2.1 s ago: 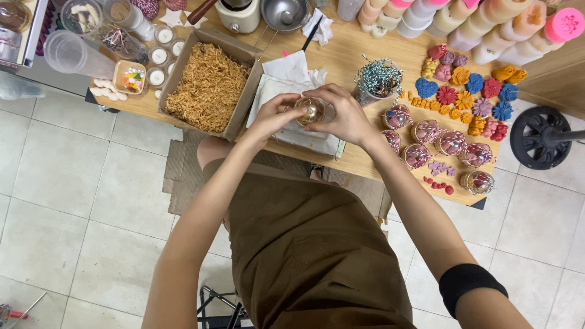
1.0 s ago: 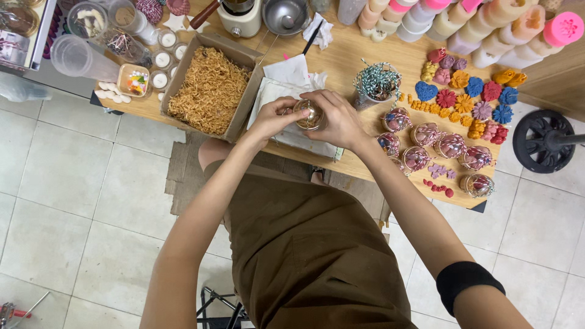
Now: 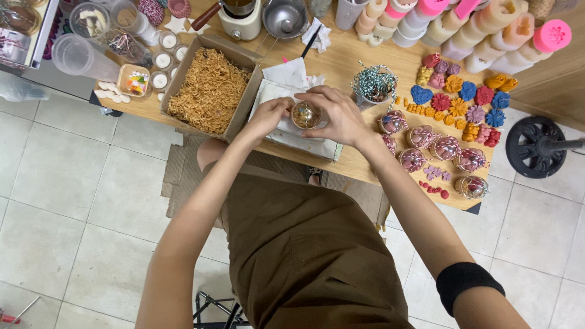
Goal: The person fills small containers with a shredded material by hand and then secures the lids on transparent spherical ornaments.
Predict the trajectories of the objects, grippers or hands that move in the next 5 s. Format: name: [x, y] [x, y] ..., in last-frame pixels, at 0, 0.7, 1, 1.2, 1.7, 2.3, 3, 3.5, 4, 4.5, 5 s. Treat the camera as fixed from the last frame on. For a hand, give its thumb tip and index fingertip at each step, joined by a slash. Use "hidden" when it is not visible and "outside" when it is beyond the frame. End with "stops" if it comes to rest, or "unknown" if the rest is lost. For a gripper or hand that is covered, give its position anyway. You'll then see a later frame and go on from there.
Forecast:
green and white twine piece: hidden hidden hidden hidden [325, 109] [317, 101] [317, 87] [316, 79] [320, 84] [314, 96] [313, 103]
left hand: [287, 107]/[291, 104] [276, 107]/[273, 104] [279, 102]/[274, 100] [283, 100]/[278, 98] [288, 91]/[284, 100] [296, 80]/[300, 79] [321, 77]/[326, 69] [312, 70]/[312, 66] [312, 86]/[309, 80] [293, 110]/[286, 111] [264, 129]/[259, 129]
right hand: [306, 136]/[300, 97] [311, 134]/[303, 106] [314, 134]/[306, 107] [313, 135]/[305, 108] [323, 133]/[315, 88] [364, 87]/[355, 79] [336, 39]/[318, 21] [332, 71]/[331, 68] [326, 72]/[315, 61] [350, 80]/[345, 81] [375, 79]/[370, 81]

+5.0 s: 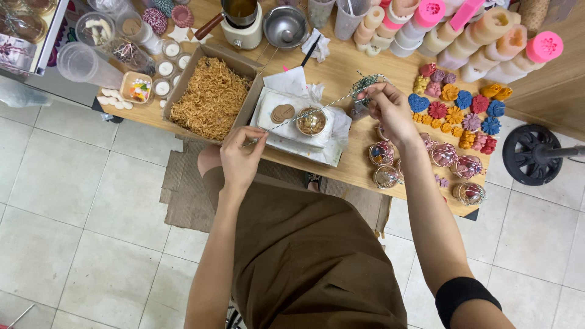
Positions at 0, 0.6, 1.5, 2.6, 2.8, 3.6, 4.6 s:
left hand: [264, 135]/[260, 136] [259, 148]/[254, 149] [293, 157]/[267, 131] [303, 139]/[292, 117] [296, 131]/[290, 132] [306, 110]/[310, 103] [314, 111]/[313, 104]
right hand: [372, 88]/[368, 91] [374, 84]/[369, 86] [353, 112]/[352, 79] [335, 120]/[336, 115] [335, 120]/[336, 114] [326, 108]/[323, 100] [321, 107]/[320, 101]

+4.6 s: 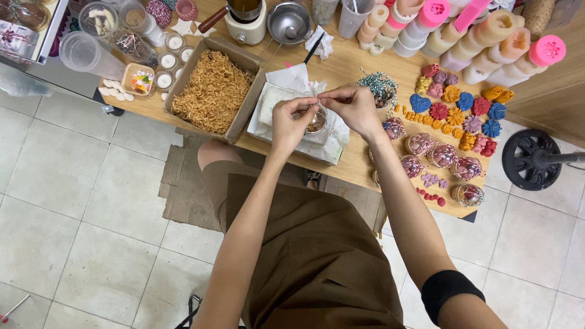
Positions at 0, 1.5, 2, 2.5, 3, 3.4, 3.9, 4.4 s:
left hand: [317, 107]/[316, 99] [313, 107]/[313, 104] [316, 109]/[315, 106] [317, 113]/[315, 109] [313, 114]/[310, 110] [313, 115]/[311, 113] [310, 120]/[309, 117] [308, 125]/[308, 124]
right hand: [324, 103]/[323, 96] [325, 102]/[323, 102] [326, 114]/[323, 112] [325, 116]/[322, 116] [322, 108]/[315, 100] [320, 111]/[317, 106] [325, 107]/[325, 105] [329, 104]/[331, 104]

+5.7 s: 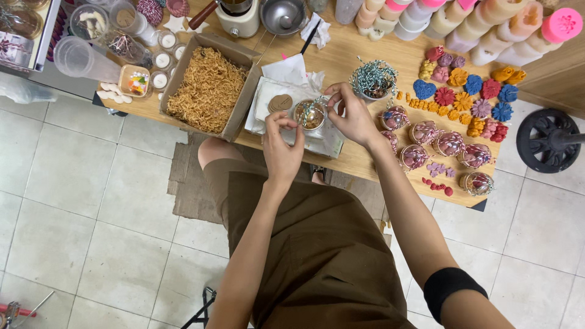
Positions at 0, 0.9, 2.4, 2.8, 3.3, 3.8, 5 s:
clear domed container with shredded paper: [310, 115] [309, 114] [350, 167] [362, 172] [308, 116] [312, 116] [317, 118]
green and white twine piece: [310, 109] [311, 108] [354, 166] [365, 171] [312, 108] [313, 105] [315, 111]
left hand: [302, 129]/[288, 116] [325, 126]/[299, 89] [346, 182]/[341, 142] [355, 188]/[355, 152] [320, 127]/[292, 111] [304, 132]/[285, 105] [305, 120]/[310, 106]
right hand: [331, 113]/[329, 92] [336, 122]/[333, 98] [356, 185]/[351, 141] [362, 192]/[373, 146] [321, 140]/[332, 110] [312, 134]/[320, 100] [313, 130]/[321, 106]

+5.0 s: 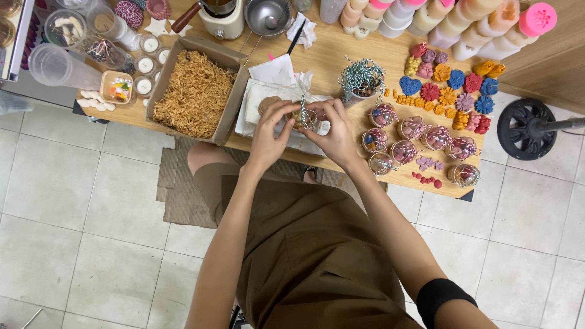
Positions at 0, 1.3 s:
left hand: [293, 121]/[298, 107] [277, 149]/[263, 117]
right hand: [302, 131]/[309, 106] [317, 116]/[287, 103]

